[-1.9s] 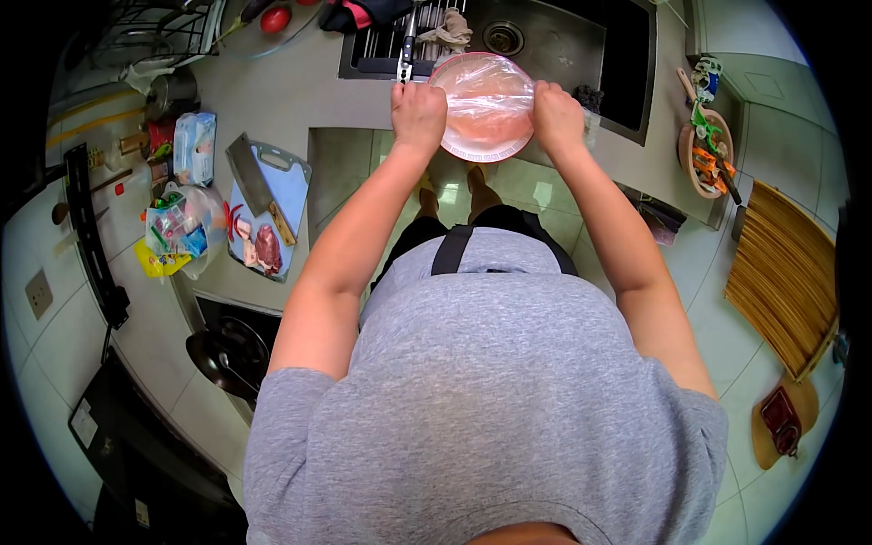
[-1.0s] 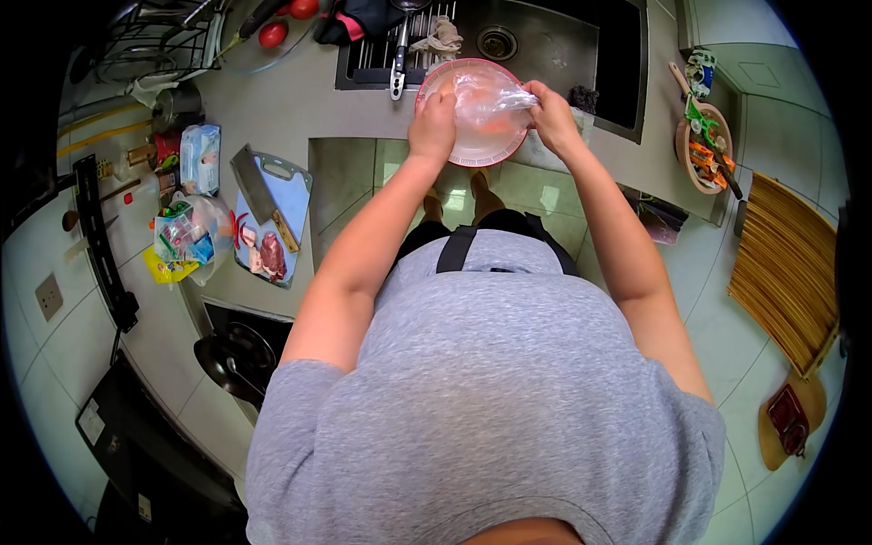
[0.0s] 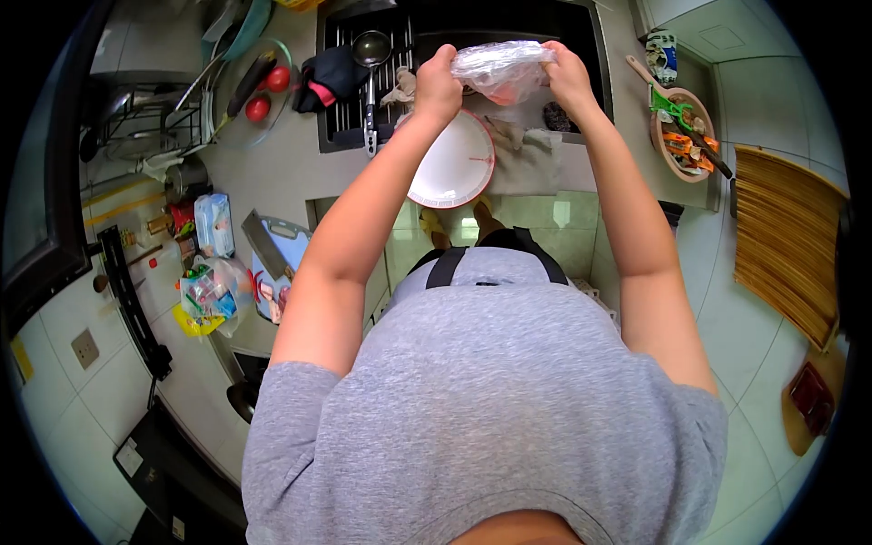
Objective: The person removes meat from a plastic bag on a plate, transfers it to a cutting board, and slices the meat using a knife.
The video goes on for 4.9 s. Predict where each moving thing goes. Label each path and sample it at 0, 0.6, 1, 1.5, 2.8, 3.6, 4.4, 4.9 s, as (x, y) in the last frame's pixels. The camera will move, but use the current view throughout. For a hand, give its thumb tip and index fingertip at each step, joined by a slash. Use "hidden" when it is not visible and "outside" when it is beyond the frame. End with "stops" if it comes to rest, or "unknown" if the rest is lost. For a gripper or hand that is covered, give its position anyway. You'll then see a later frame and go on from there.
clear plastic bag: (501, 68) (507, 76) (517, 67) (518, 52) (548, 100) hidden hidden hidden
white plate with red rim: (447, 159) (447, 159) (447, 159) (447, 159) (447, 159) (447, 159) (441, 156) (314, 183)
left hand: (450, 73)/(455, 59) (503, 55)/(495, 47) (511, 49)/(510, 52) (504, 65)/(491, 25) (534, 109)/(541, 81) (481, 91)/(480, 76) (399, 168)/(402, 171) (309, 218)/(318, 217)
right hand: (545, 63)/(535, 50) (532, 72)/(538, 61) (521, 86)/(523, 64) (551, 52)/(530, 42) (537, 109)/(541, 93) (659, 219)/(669, 223) (520, 145)/(513, 124) (505, 136)/(494, 116)

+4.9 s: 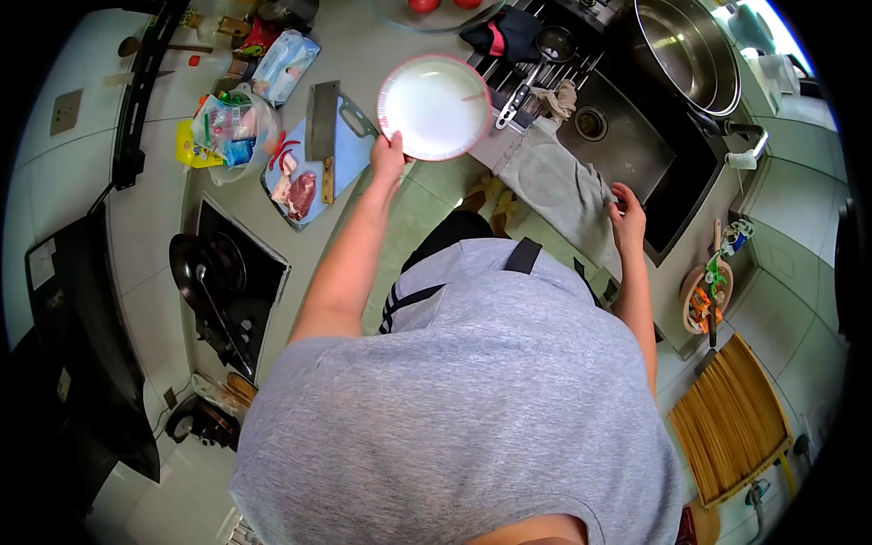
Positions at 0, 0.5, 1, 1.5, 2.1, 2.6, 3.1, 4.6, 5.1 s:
white plate with red rim: (433, 108) (409, 83) (405, 78) stops
cleaver with wooden handle: (323, 132) (323, 132) (323, 132) (323, 132) (323, 132) (318, 133) (305, 139) (318, 160) (319, 181)
dark red chunk of meat: (301, 193) (301, 193) (301, 193) (301, 193) (301, 193) (302, 189) (301, 181) (307, 131) (307, 131)
small pale piece of fatty meat: (287, 163) (287, 163) (287, 163) (287, 163) (287, 163) (287, 163) (287, 163) (284, 167) (297, 211)
left hand: (399, 131)/(406, 137) (385, 114)/(392, 117) (389, 106)/(396, 115) (391, 163)/(385, 158) (302, 229)/(288, 222) (308, 209)/(287, 191) (304, 193)/(290, 187) (284, 173)/(276, 161) (296, 207)/(288, 197)
right hand: (612, 205)/(615, 185) (615, 205)/(618, 184) (580, 217)/(577, 195) (584, 231)/(580, 214) (458, 180)/(451, 158) (318, 170)/(328, 147) (313, 170)/(314, 154) (358, 181)/(333, 163) (359, 190)/(333, 177)

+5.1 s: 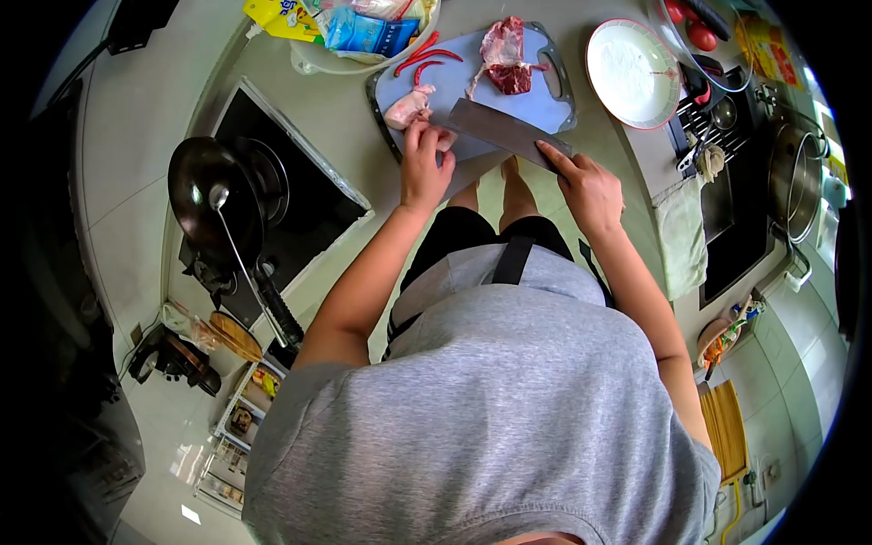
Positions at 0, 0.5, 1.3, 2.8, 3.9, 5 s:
cleaver with wooden handle: (507, 134) (520, 109) (499, 126) (494, 128) stops
small pale piece of fatty meat: (440, 154) (479, 121) (483, 126) (483, 120) (483, 124) hidden
left hand: (446, 150)/(443, 133) (479, 132)/(487, 123) (475, 136)/(484, 124) (479, 129)/(484, 115) stops
right hand: (567, 177)/(543, 145) (571, 160)/(557, 130) (544, 167)/(536, 146) (536, 188)/(529, 156) (541, 213)/(538, 169) (542, 181)/(533, 159)

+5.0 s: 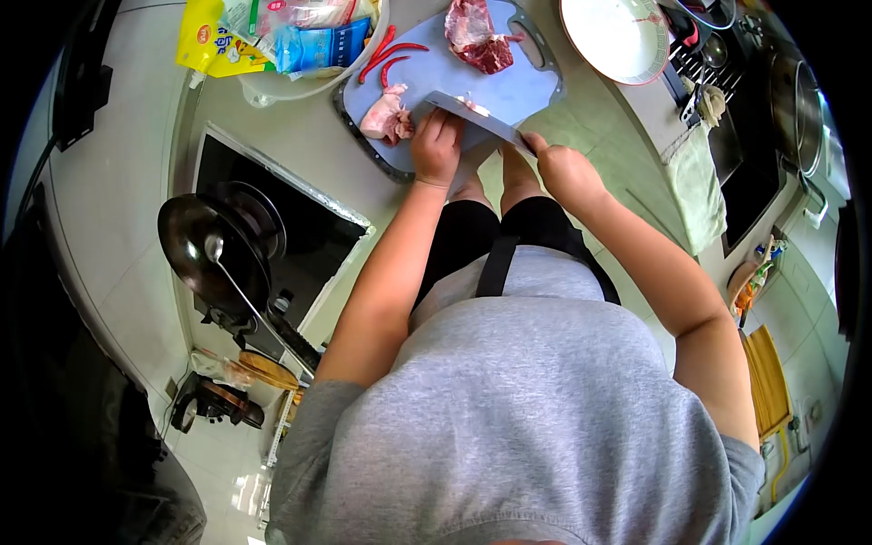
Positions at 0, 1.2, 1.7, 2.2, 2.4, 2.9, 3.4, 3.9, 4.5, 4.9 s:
cleaver with wooden handle: (476, 119) (457, 110) (479, 124) (449, 105) (468, 117) (485, 97) (473, 125) (438, 109) (463, 109) (464, 121)
right hand: (543, 162)/(528, 139) (521, 146)/(511, 126) (550, 172)/(539, 150) (520, 147)/(504, 124) (543, 154)/(524, 134) (536, 144)/(528, 124) (546, 170)/(535, 148) (505, 140)/(489, 123) (533, 140)/(519, 123) (535, 160)/(529, 148)

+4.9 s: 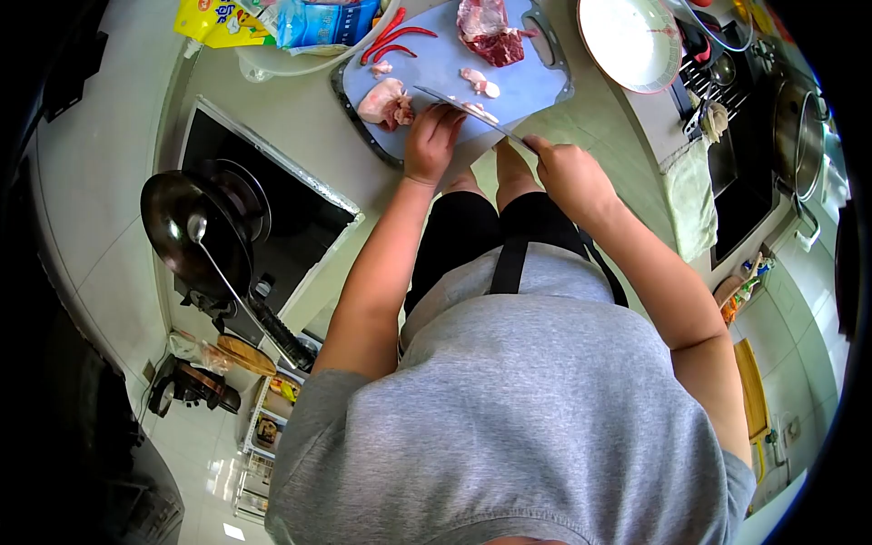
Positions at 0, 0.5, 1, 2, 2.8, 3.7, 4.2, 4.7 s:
cleaver with wooden handle: (469, 112) (469, 115) (461, 110) (458, 111) (440, 105) (459, 109) (456, 106) (464, 95)
right hand: (538, 159)/(532, 146) (543, 159)/(528, 141) (534, 152)/(517, 132) (536, 156)/(518, 136) (503, 136)/(487, 118) (528, 153)/(514, 132) (522, 152)/(507, 129) (520, 139)/(508, 121)

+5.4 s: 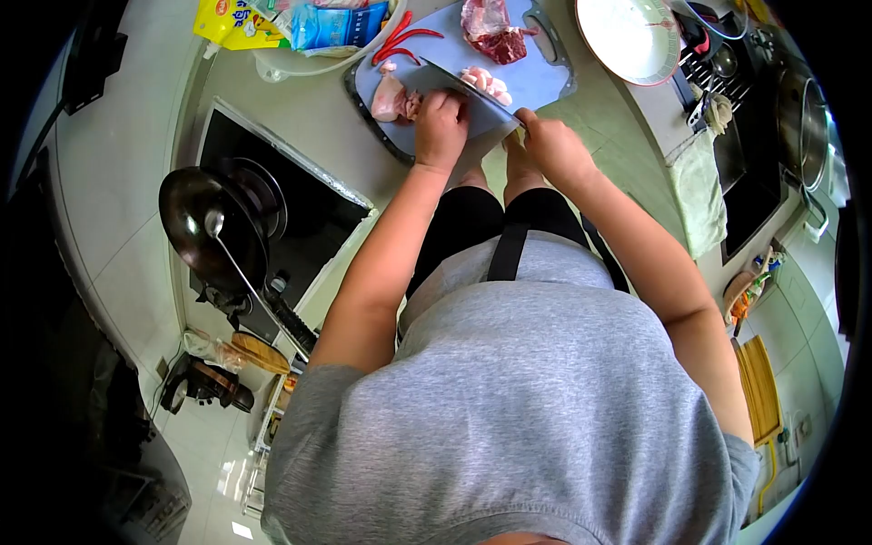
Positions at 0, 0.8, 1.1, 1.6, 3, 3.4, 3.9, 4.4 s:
cleaver with wooden handle: (470, 93) (478, 80) (476, 89) (474, 101) (468, 95) (491, 110) (483, 100) (495, 104)
left hand: (466, 110)/(463, 101) (465, 115)/(471, 111) (449, 123)/(453, 116) (455, 112)/(461, 102) (453, 113)/(460, 105) (460, 113)/(464, 107) (464, 106)/(466, 99) (465, 107)/(466, 104)
right hand: (530, 137)/(518, 116) (539, 122)/(524, 107) (542, 134)/(531, 117) (540, 142)/(531, 128) (520, 136)/(511, 118) (541, 155)/(532, 135) (534, 145)/(521, 121) (537, 151)/(535, 136)

